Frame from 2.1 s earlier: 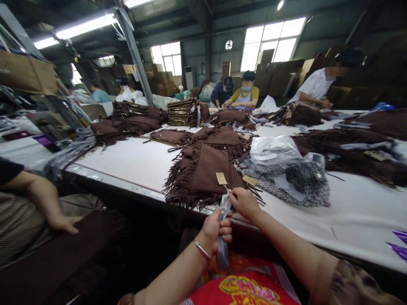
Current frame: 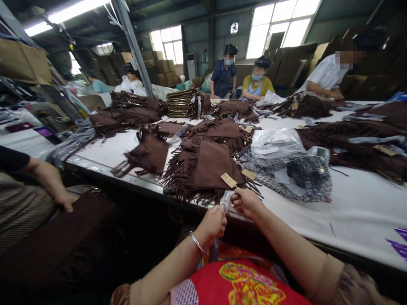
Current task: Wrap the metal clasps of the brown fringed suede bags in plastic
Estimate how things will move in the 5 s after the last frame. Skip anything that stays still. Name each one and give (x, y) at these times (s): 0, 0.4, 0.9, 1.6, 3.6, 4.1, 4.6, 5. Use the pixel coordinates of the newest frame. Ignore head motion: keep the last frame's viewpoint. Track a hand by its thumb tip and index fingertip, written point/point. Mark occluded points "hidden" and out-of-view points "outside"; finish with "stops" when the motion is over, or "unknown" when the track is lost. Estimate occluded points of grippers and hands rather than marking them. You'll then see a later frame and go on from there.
plastic-wrapped bag strap: (225, 206) (219, 217) (218, 215) (217, 216) (224, 206) stops
left hand: (225, 203)/(226, 214) (224, 205)/(223, 214) (222, 208)/(225, 216) (224, 205)/(223, 214) (226, 210)/(226, 217) (225, 210)/(228, 221) (224, 209)/(227, 217) (223, 212)/(225, 216)
right hand: (233, 191)/(234, 195) (227, 209)/(221, 208) (222, 204)/(219, 206) (222, 207)/(226, 208) unknown

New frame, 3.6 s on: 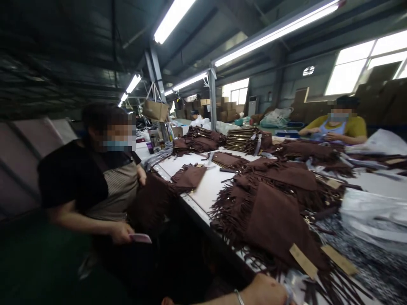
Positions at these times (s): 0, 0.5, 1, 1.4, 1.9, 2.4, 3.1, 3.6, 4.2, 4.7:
plastic-wrapped bag strap: (291, 286) (295, 285) (295, 286) (294, 283) (295, 280) (292, 283) (284, 279) (285, 284) (285, 288) (289, 283)
left hand: (296, 296)/outside (295, 295)/outside (293, 294)/outside (290, 296)/outside (286, 293)/(289, 281) (289, 290)/outside (289, 274)/(288, 284) (291, 278)/(290, 288) (290, 283)/(292, 299) (290, 282)/(295, 302)

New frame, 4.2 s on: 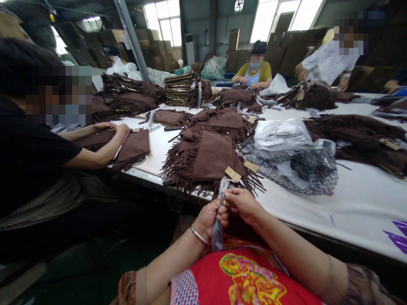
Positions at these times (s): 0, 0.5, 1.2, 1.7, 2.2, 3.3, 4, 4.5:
plastic-wrapped bag strap: (221, 202) (224, 197) (215, 201) (218, 201) (221, 202) hidden (200, 185) (200, 185)
left hand: (224, 197)/(226, 205) (224, 197)/(227, 206) (210, 210)/(209, 212) (241, 181)/(244, 180) (229, 173)/(229, 170) unknown
right hand: (223, 195)/(225, 198) (229, 195)/(228, 200) (243, 187)/(243, 191) (246, 193)/(242, 192) (251, 195)/(245, 189) (291, 181)/(287, 175) (272, 142)/(271, 144) unknown

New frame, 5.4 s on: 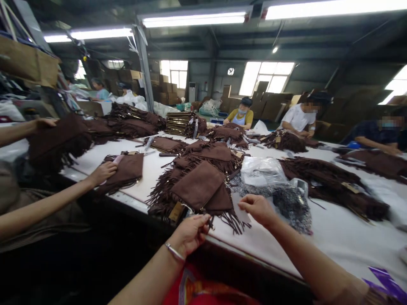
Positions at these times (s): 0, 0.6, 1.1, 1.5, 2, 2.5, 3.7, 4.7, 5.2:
small clear plastic sleeve: (244, 213) (222, 234) (216, 234) (217, 235) (219, 241) (220, 241) (217, 236) (212, 230) (213, 225)
left hand: (210, 216)/(208, 218) (213, 220)/(210, 224) (213, 221)/(210, 226) (214, 221)/(210, 226) (214, 215)/(210, 221) (214, 215)/(210, 222) (206, 220)/(209, 224) (204, 216)/(206, 225) (209, 221)/(211, 224)
right hand: (239, 203)/(240, 207) (224, 237)/(222, 238) (216, 232)/(216, 234) (218, 226)/(219, 234) (218, 234)/(220, 239) (217, 236)/(218, 241) (212, 226)/(214, 231) (210, 220)/(211, 225) (210, 213)/(211, 218)

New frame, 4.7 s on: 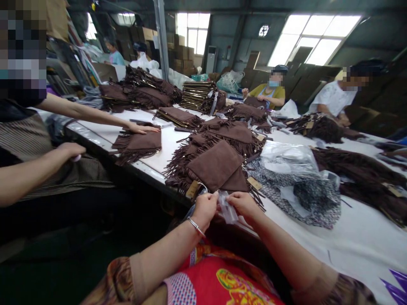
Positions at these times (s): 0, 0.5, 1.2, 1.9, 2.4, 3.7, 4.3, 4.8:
brown fringed suede bag: (216, 165) (216, 165) (216, 165) (215, 164) (216, 171) (231, 181) stops
small clear plastic sleeve: (227, 208) (229, 203) (226, 203) (221, 203) (208, 206) (199, 210) (204, 214) (208, 214)
left hand: (220, 194)/(222, 202) (225, 199)/(226, 202) (224, 200)/(227, 204) (221, 188)/(222, 195) (214, 201)/(212, 207) (205, 202)/(210, 205) (210, 210)/(209, 216) (212, 202)/(213, 209)
right hand: (226, 198)/(226, 203) (226, 192)/(226, 196) (228, 197)/(228, 204) (231, 189)/(232, 196) (225, 174)/(227, 180) (209, 201)/(204, 199) (214, 208)/(212, 212) (214, 203)/(213, 206)

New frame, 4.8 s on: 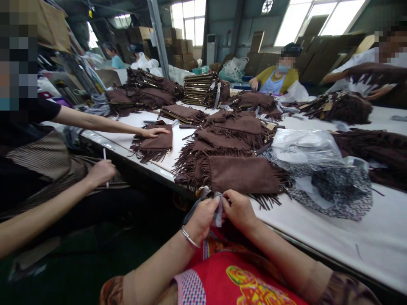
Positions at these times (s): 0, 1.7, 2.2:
small clear plastic sleeve: (218, 209) (215, 200) (218, 203)
right hand: (224, 198)/(223, 201) (224, 199)/(220, 199) (227, 207)/(219, 202)

